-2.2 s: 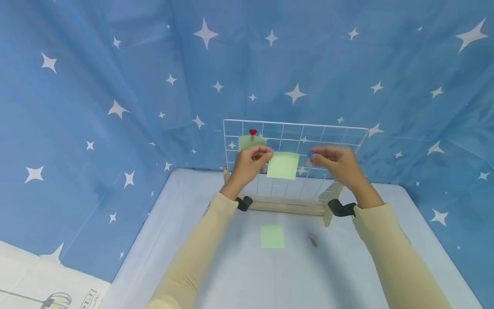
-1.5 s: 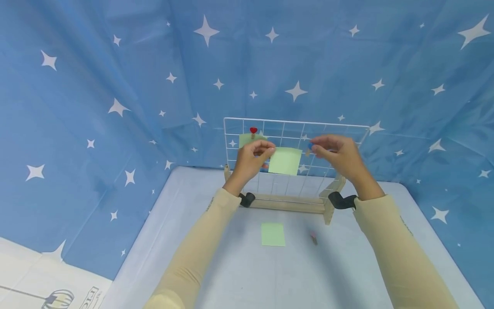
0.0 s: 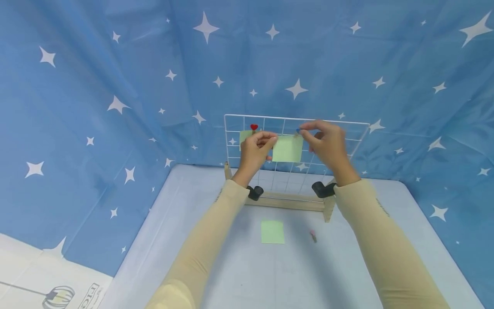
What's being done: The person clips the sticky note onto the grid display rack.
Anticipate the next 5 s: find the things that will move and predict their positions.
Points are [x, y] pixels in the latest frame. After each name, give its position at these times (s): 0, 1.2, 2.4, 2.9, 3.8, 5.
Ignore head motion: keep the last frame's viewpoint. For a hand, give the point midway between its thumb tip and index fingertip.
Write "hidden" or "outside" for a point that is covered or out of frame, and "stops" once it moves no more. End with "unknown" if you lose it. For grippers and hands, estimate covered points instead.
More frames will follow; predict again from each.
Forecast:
left hand: [282, 137] [277, 146] [280, 163] [280, 169] [278, 182] [278, 198]
right hand: [305, 129] [306, 137] [312, 162] [315, 171] [318, 182] [318, 193]

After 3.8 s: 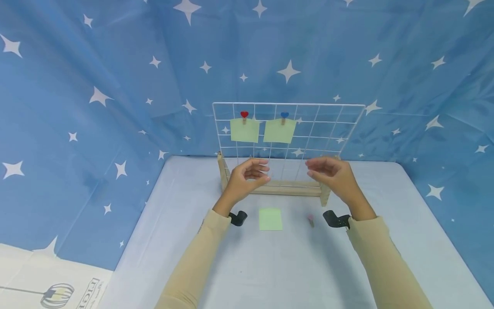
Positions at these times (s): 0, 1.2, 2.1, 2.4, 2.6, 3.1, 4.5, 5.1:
left hand: [272, 171] [273, 187] [271, 195] [271, 197] [271, 199] [271, 202] [266, 206] [267, 209]
right hand: [312, 169] [313, 180] [313, 191] [314, 194] [313, 195] [313, 199] [317, 212] [316, 217]

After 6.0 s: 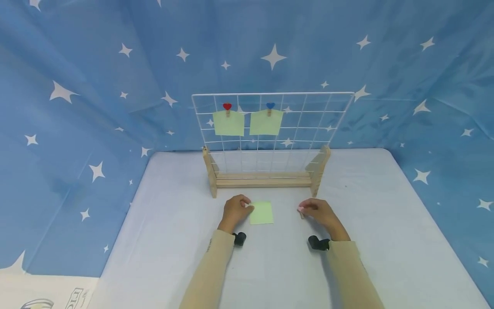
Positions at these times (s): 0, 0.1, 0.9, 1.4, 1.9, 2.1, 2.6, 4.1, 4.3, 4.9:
light green sticky note: [262, 213] [262, 213] [260, 210] [262, 209] [264, 208] [265, 206] [268, 201] [275, 190] stops
pink heart wooden clip: [301, 211] [302, 211] [303, 198] [303, 196] [304, 195] [305, 194] [310, 187] [318, 174] stops
left hand: [255, 206] [254, 206] [251, 202] [254, 201] [255, 199] [256, 196] [261, 190] [268, 179] stops
right hand: [304, 209] [305, 209] [308, 194] [308, 191] [309, 191] [310, 190] [314, 184] [324, 168] stops

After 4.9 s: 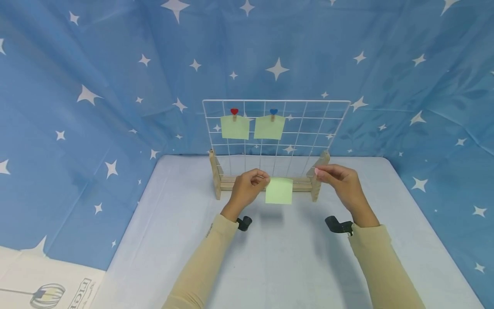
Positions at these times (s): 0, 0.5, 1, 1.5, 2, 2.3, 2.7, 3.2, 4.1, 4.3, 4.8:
light green sticky note: [279, 191] [281, 188] [283, 183] [285, 179] [285, 173] [288, 170] [290, 166] [293, 158] [299, 151] [301, 149] [305, 144]
pink heart wooden clip: [316, 174] [317, 170] [318, 167] [319, 162] [320, 158] [320, 155] [320, 153] [318, 149] [322, 144] [323, 142] [327, 137]
left hand: [273, 180] [275, 176] [278, 172] [280, 168] [280, 161] [282, 158] [285, 154] [286, 147] [293, 139] [294, 136] [299, 132]
right hand: [320, 170] [321, 166] [323, 162] [323, 157] [323, 155] [324, 151] [324, 149] [323, 146] [326, 140] [328, 138] [333, 132]

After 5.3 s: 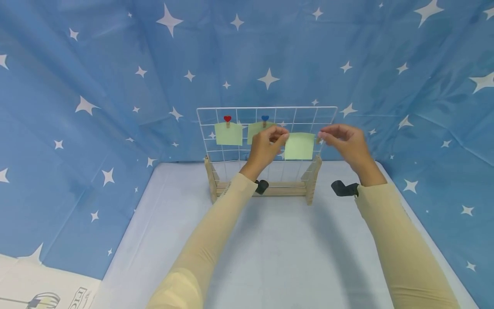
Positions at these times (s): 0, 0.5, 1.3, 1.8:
light green sticky note: [299, 146] [301, 142] [301, 137] [300, 134]
pink heart wooden clip: [320, 138] [321, 133] [313, 123] [306, 121]
left hand: [293, 134] [295, 130] [295, 125] [294, 122]
right hand: [324, 133] [325, 128] [320, 118] [311, 115]

